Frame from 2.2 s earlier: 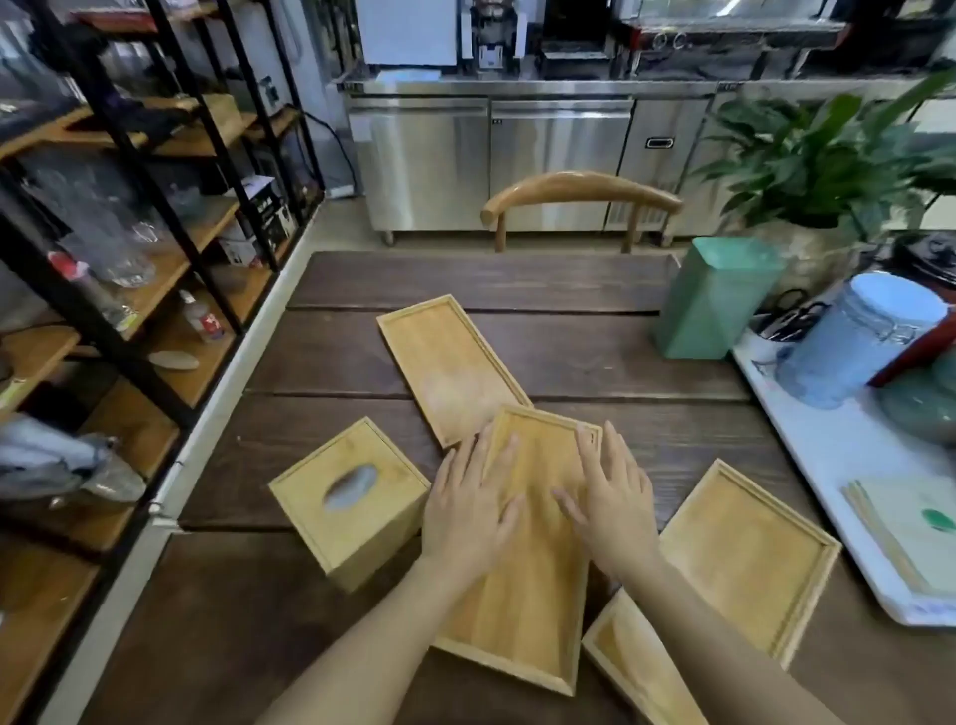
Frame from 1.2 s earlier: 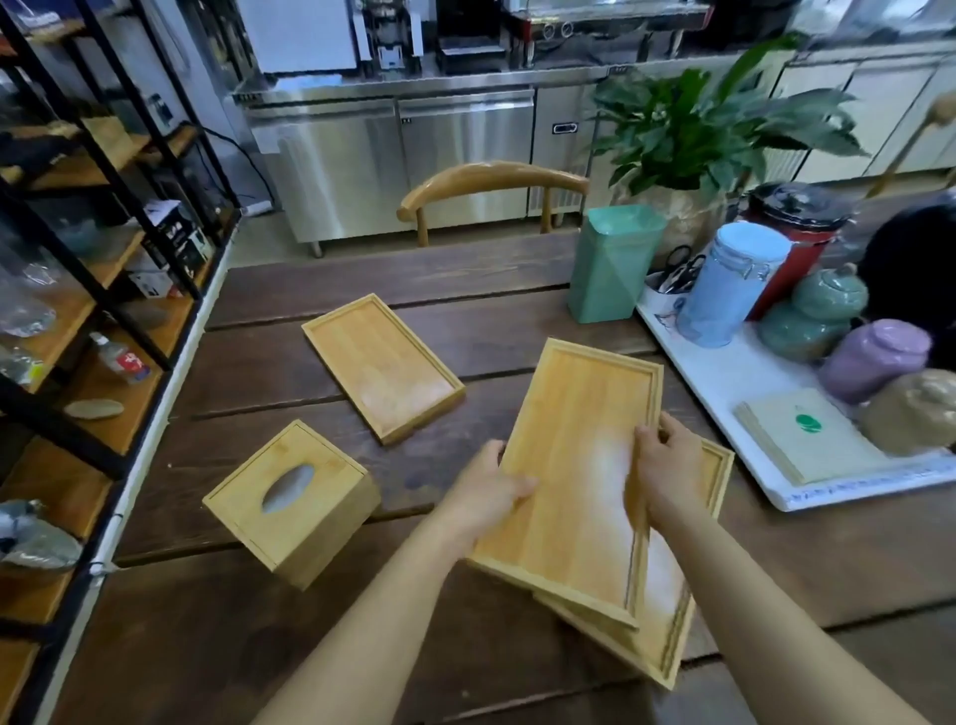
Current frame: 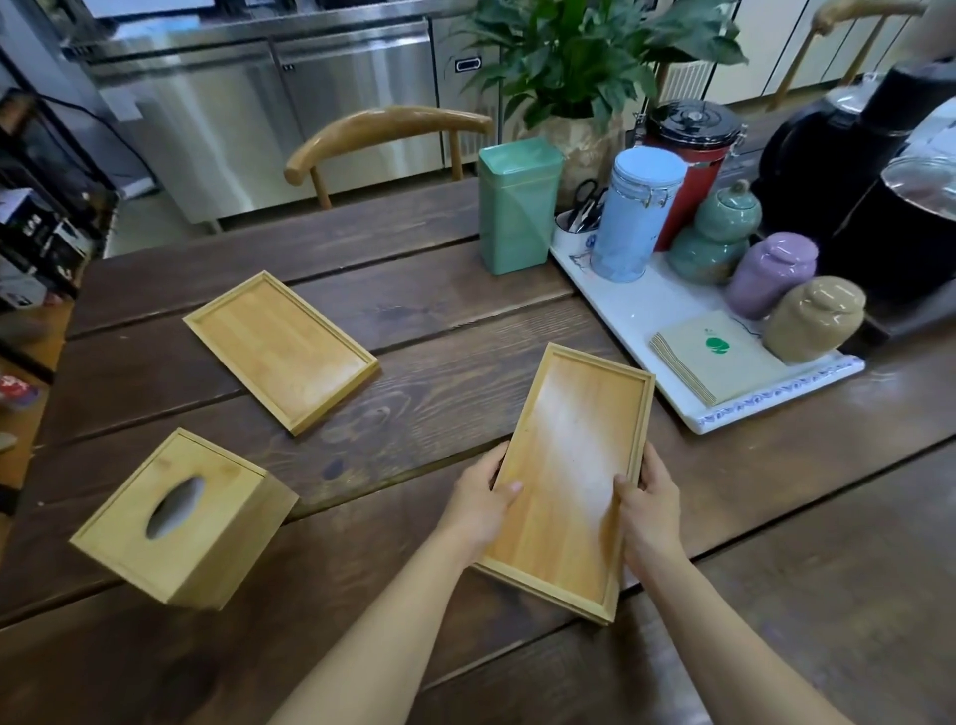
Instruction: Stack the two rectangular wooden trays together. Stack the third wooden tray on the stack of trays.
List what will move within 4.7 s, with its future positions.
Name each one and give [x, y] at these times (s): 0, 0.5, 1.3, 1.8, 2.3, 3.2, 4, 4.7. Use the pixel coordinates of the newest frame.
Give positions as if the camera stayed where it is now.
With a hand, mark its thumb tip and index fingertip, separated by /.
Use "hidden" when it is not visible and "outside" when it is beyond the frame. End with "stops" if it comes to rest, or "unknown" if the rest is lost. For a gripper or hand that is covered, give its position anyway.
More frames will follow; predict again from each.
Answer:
rectangular wooden tray: [569, 471] [523, 462] stops
rectangular wooden tray: [566, 480] [523, 471] stops
rectangular wooden tray: [281, 350] [281, 350] [283, 346] [308, 348] [427, 328] [517, 453] [519, 459] [520, 467]
left hand: [518, 479]/[522, 440] [478, 490]/[465, 453] [292, 367]/[256, 391] [272, 373]/[267, 378] [371, 374]/[383, 366] [468, 505]/[474, 475] [467, 514]/[471, 479] [517, 596]/[507, 551]
right hand: [620, 469]/[627, 428] [563, 447]/[559, 405] [356, 364]/[372, 330] [348, 340]/[367, 352] [482, 356]/[495, 386] [574, 488]/[591, 497] [579, 494]/[595, 509] [571, 583]/[565, 534]

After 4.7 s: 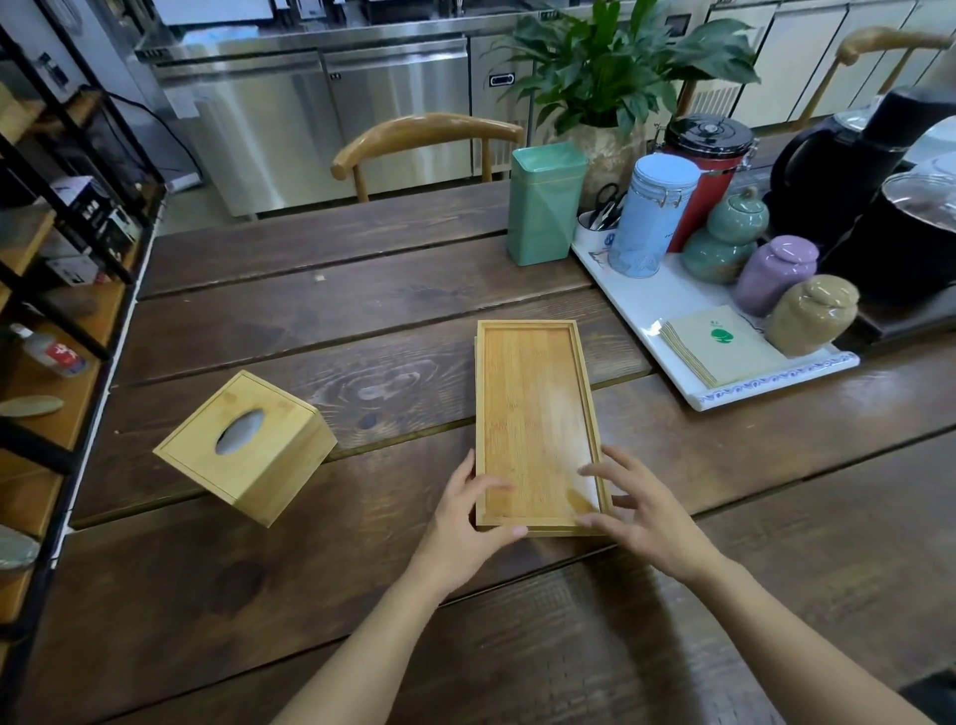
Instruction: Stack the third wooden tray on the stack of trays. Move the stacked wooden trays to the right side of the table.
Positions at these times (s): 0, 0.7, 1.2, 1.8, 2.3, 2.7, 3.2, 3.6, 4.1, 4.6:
rectangular wooden tray: [538, 428] [538, 429] [536, 427] [559, 370] [582, 346] [581, 353] [595, 344] stops
rectangular wooden tray: [538, 435] [538, 436] [536, 434] [557, 377] [579, 353] [578, 359] [592, 352] stops
rectangular wooden tray: [536, 419] [537, 420] [537, 416] [563, 353] [586, 326] [584, 333] [596, 326] stops
left hand: [528, 525]/[522, 485] [523, 532]/[507, 485] [514, 534]/[507, 458] [545, 447]/[539, 384] [556, 334]/[520, 326] [544, 298]/[515, 289] [554, 302]/[527, 285] [553, 292]/[529, 278] [550, 285]/[520, 277] [556, 296]/[532, 283]
right hand: [575, 517]/[572, 476] [579, 545]/[584, 458] [591, 529]/[609, 433] [619, 439]/[627, 362] [664, 367]/[642, 333] [630, 339]/[622, 308] [644, 330]/[630, 297] [624, 303]/[622, 282] [601, 283]/[600, 264] [617, 296]/[607, 276]

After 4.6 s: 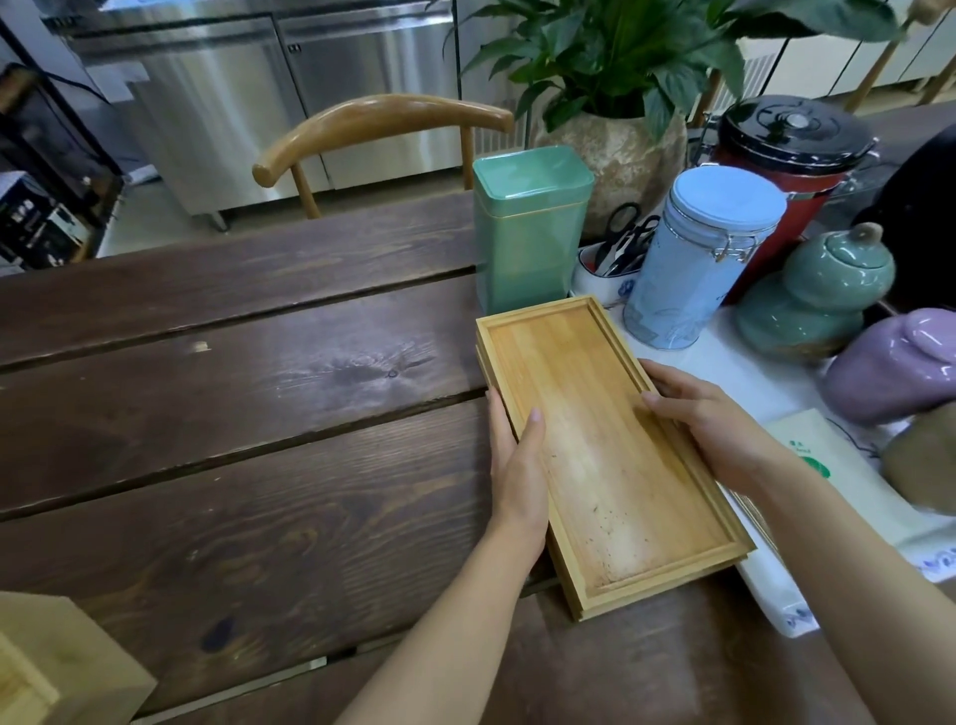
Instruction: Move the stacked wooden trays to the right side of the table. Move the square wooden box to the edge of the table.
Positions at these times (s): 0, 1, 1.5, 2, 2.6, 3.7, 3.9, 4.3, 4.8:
rectangular wooden tray: [603, 447] [605, 452] [602, 449] [600, 449] [602, 451] [527, 521] [527, 521] [527, 521] hidden
rectangular wooden tray: [600, 456] [600, 461] [596, 457] [596, 457] [597, 459] [530, 527] [530, 527] [530, 527] hidden
rectangular wooden tray: [606, 438] [621, 454] [616, 450] [613, 451] [616, 454] [431, 623] [431, 623] [431, 623] hidden
square wooden tissue box: [57, 665] [57, 665] [57, 665] [57, 665] [57, 665] [77, 665] [70, 672] outside outside
left hand: [539, 406]/[503, 374] [678, 621]/[542, 485] [627, 597]/[625, 586] [630, 597]/[608, 592] [631, 597]/[609, 592] outside outside outside unknown
right hand: [638, 399]/[624, 362] [679, 568]/[693, 442] [688, 581]/[685, 564] [691, 580]/[687, 564] [697, 583]/[698, 568] outside/[94, 565] outside/[14, 686] outside unknown

